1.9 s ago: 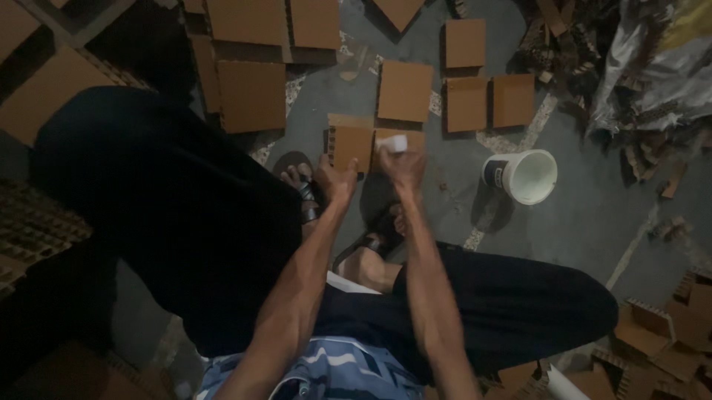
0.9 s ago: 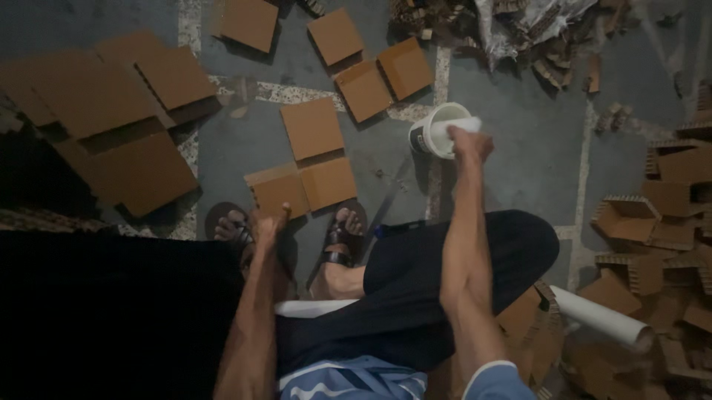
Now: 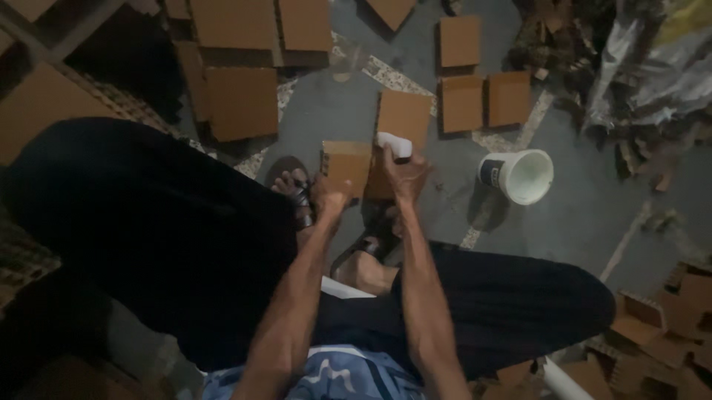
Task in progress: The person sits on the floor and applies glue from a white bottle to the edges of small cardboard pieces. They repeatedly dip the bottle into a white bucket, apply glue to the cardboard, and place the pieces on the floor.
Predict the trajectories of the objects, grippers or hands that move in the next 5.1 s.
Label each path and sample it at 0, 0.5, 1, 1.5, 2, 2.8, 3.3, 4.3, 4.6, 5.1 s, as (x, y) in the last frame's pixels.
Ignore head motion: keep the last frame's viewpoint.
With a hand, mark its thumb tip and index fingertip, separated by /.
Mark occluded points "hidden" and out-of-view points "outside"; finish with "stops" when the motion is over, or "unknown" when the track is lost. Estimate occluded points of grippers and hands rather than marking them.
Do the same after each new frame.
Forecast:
white foam glue applicator: (395, 144) (400, 86) (398, 115) (452, 155) (520, 204) (562, 195) (527, 193) (405, 166) (397, 162) (400, 110)
three-panel honeycomb cardboard piece: (382, 150) (381, 150) (381, 154) (390, 157) (383, 139) (368, 118) stops
left hand: (343, 172)/(329, 178) (351, 180)/(329, 178) (349, 183)/(324, 177) (357, 153)/(325, 125) (359, 123)/(347, 77) (332, 169)/(318, 150) (337, 172)/(328, 152) (343, 195)/(349, 162) stops
right hand: (388, 144)/(399, 141) (393, 86)/(402, 86) (390, 117)/(402, 121) (451, 157)/(459, 157) (514, 201)/(518, 203) (553, 193)/(559, 204) (523, 193)/(535, 195) (400, 167)/(409, 166) (390, 160)/(400, 160) (392, 110)/(402, 108)

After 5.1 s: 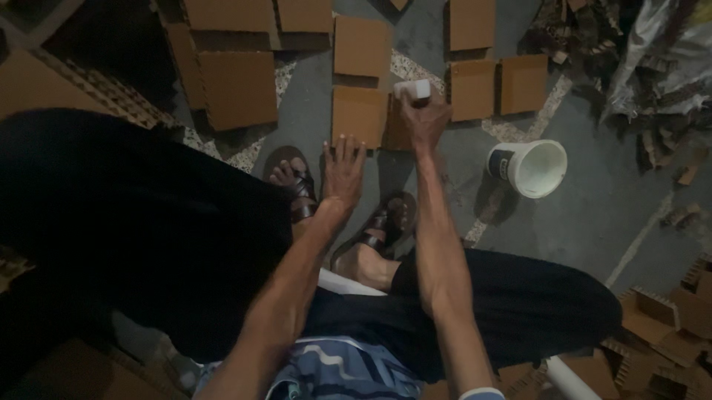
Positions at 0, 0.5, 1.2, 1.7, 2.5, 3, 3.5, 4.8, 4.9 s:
white foam glue applicator: (413, 90) (407, 151) (401, 149) (429, 160) (438, 160) (525, 189) (515, 189) (559, 185) (551, 182)
three-panel honeycomb cardboard piece: (376, 96) (376, 96) (376, 96) (387, 107) (389, 111) (451, 98) (575, 0) hidden hidden
three-panel honeycomb cardboard piece: (245, 14) (245, 14) (245, 14) (245, 14) (245, 14) (245, 14) (245, 14) (395, 53) (424, 71)
left hand: (351, 173)/(360, 142) (350, 176)/(359, 143) (355, 178)/(355, 141) (352, 142)/(343, 139) (365, 148)/(349, 150) (451, 125)/(436, 122) (492, 32)/outside (387, 15)/outside (411, 45)/outside
right hand: (404, 90)/(415, 88) (402, 151)/(412, 149) (400, 148)/(412, 149) (432, 155)/(427, 158) (444, 155)/(432, 154) (538, 195)/(526, 182) (529, 188)/(521, 179) (561, 185)/(569, 186) (551, 181)/(560, 183)

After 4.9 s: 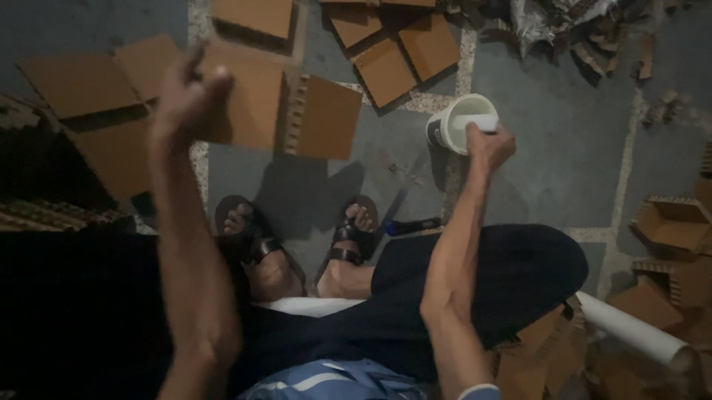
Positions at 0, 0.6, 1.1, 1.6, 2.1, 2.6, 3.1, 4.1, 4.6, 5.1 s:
white foam glue applicator: (476, 122) (486, 127) (367, 150) (347, 185) (346, 152) (355, 125) (360, 153) (490, 119) (490, 115) (474, 141)
three-panel honeycomb cardboard piece: (270, 87) (285, 144) (292, 138) (277, 129) (276, 127) (284, 129) (296, 133) (291, 138) (296, 157) (297, 148)
left hand: (231, 74)/(207, 30) (250, 148)/(240, 148) (262, 140)/(251, 126) (248, 132)/(253, 118) (250, 131)/(253, 111) (257, 134)/(264, 117) (268, 133)/(279, 118) (262, 135)/(257, 112) (273, 155)/(243, 133) (259, 138)/(256, 125)
right hand: (474, 122)/(486, 119) (496, 125)/(488, 134) (369, 150)/(373, 145) (342, 189)/(348, 188) (340, 159)/(348, 156) (341, 133)/(362, 127) (350, 155)/(361, 145) (485, 122)/(494, 121) (485, 114)/(494, 115) (478, 133)/(473, 139)

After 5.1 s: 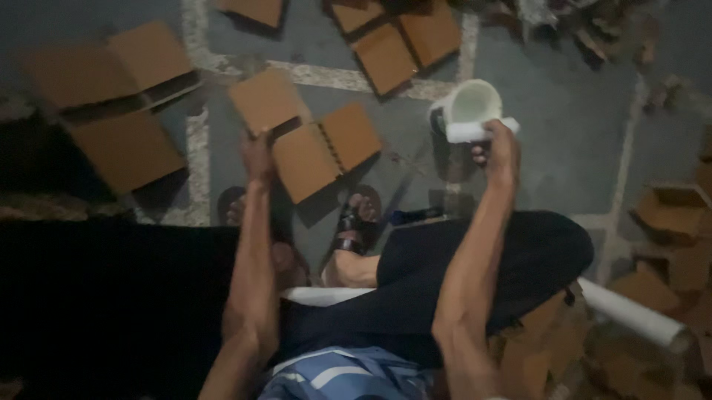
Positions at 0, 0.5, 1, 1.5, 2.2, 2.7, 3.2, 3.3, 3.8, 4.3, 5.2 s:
white foam glue applicator: (482, 130) (379, 133) (378, 127) (388, 87) (397, 104) (413, 94) (407, 127) (413, 98) (414, 127) (409, 124) (384, 176)
three-panel honeycomb cardboard piece: (303, 136) (303, 126) (321, 138) (325, 145) (324, 147) (331, 155) (329, 152) (332, 154) (331, 152) (331, 154) (329, 149)
left hand: (265, 125)/(261, 112) (273, 115)/(264, 105) (293, 124)/(282, 93) (297, 129)/(285, 97) (296, 132)/(287, 97) (300, 134)/(298, 103) (300, 132)/(300, 101) (299, 134)/(301, 103) (296, 132)/(302, 103) (298, 135)/(305, 105) (298, 137)/(299, 100)
right hand: (487, 121)/(481, 127) (375, 135)/(385, 124) (367, 126)/(389, 117) (373, 88)/(393, 76) (380, 112)/(394, 98) (403, 97)/(414, 84) (396, 127)/(411, 123) (407, 101)/(415, 88) (407, 131)/(417, 123) (400, 126)/(415, 113) (375, 182)/(386, 170)

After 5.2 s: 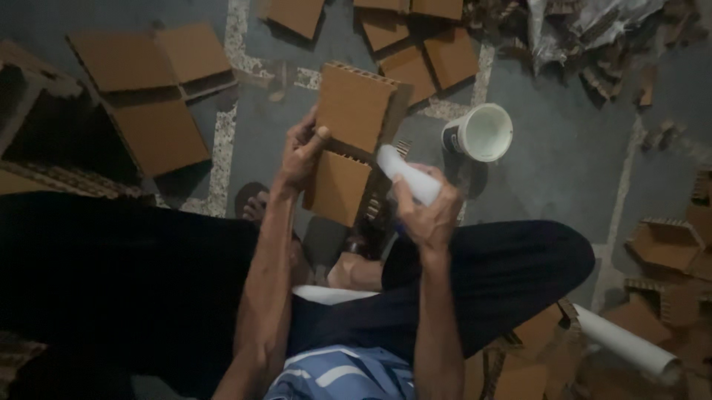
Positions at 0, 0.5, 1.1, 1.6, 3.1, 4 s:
white foam glue applicator: (408, 174) (409, 189) (389, 217) (418, 200) (495, 143) (418, 101)
three-panel honeycomb cardboard piece: (356, 148) (357, 149) (340, 142) (334, 138) (334, 99) (354, 115)
left hand: (330, 134)/(333, 102) (329, 131)/(335, 104) (313, 128)/(323, 105) (299, 121)/(317, 108) (313, 121)/(326, 108) (344, 139)/(357, 127)
right hand: (400, 178)/(410, 169) (397, 193)/(416, 182) (380, 219)/(390, 208) (411, 201)/(419, 193) (501, 135)/(499, 141) (405, 99)/(419, 95)

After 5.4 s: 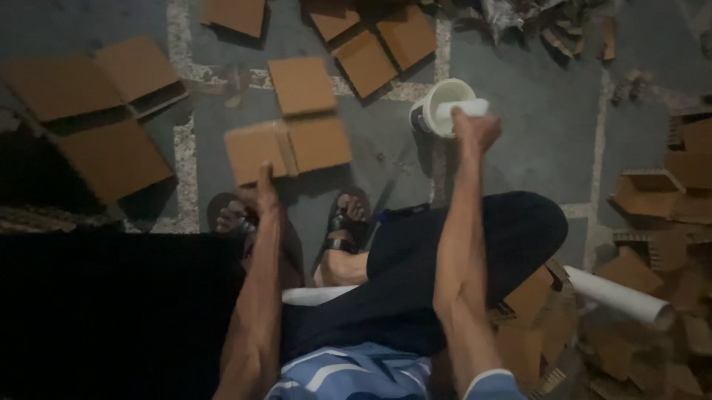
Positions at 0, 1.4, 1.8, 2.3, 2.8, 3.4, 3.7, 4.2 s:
white foam glue applicator: (463, 109) (311, 166) (310, 127) (318, 136) (320, 140) (317, 119) (307, 116) (288, 60)
three-panel honeycomb cardboard piece: (296, 127) (297, 129) (295, 125) (299, 126) (297, 129) (303, 140) (296, 137) (297, 140)
left hand: (268, 161)/(251, 168) (283, 165)/(268, 174) (286, 164)/(271, 171) (287, 163)/(269, 169) (288, 167)/(272, 173) stops
right hand: (456, 107)/(473, 112) (305, 167)/(312, 160) (304, 132)/(314, 124) (312, 142)/(327, 137) (313, 145)/(325, 135) (307, 123)/(320, 118) (298, 118)/(309, 113) (279, 66)/(288, 64)

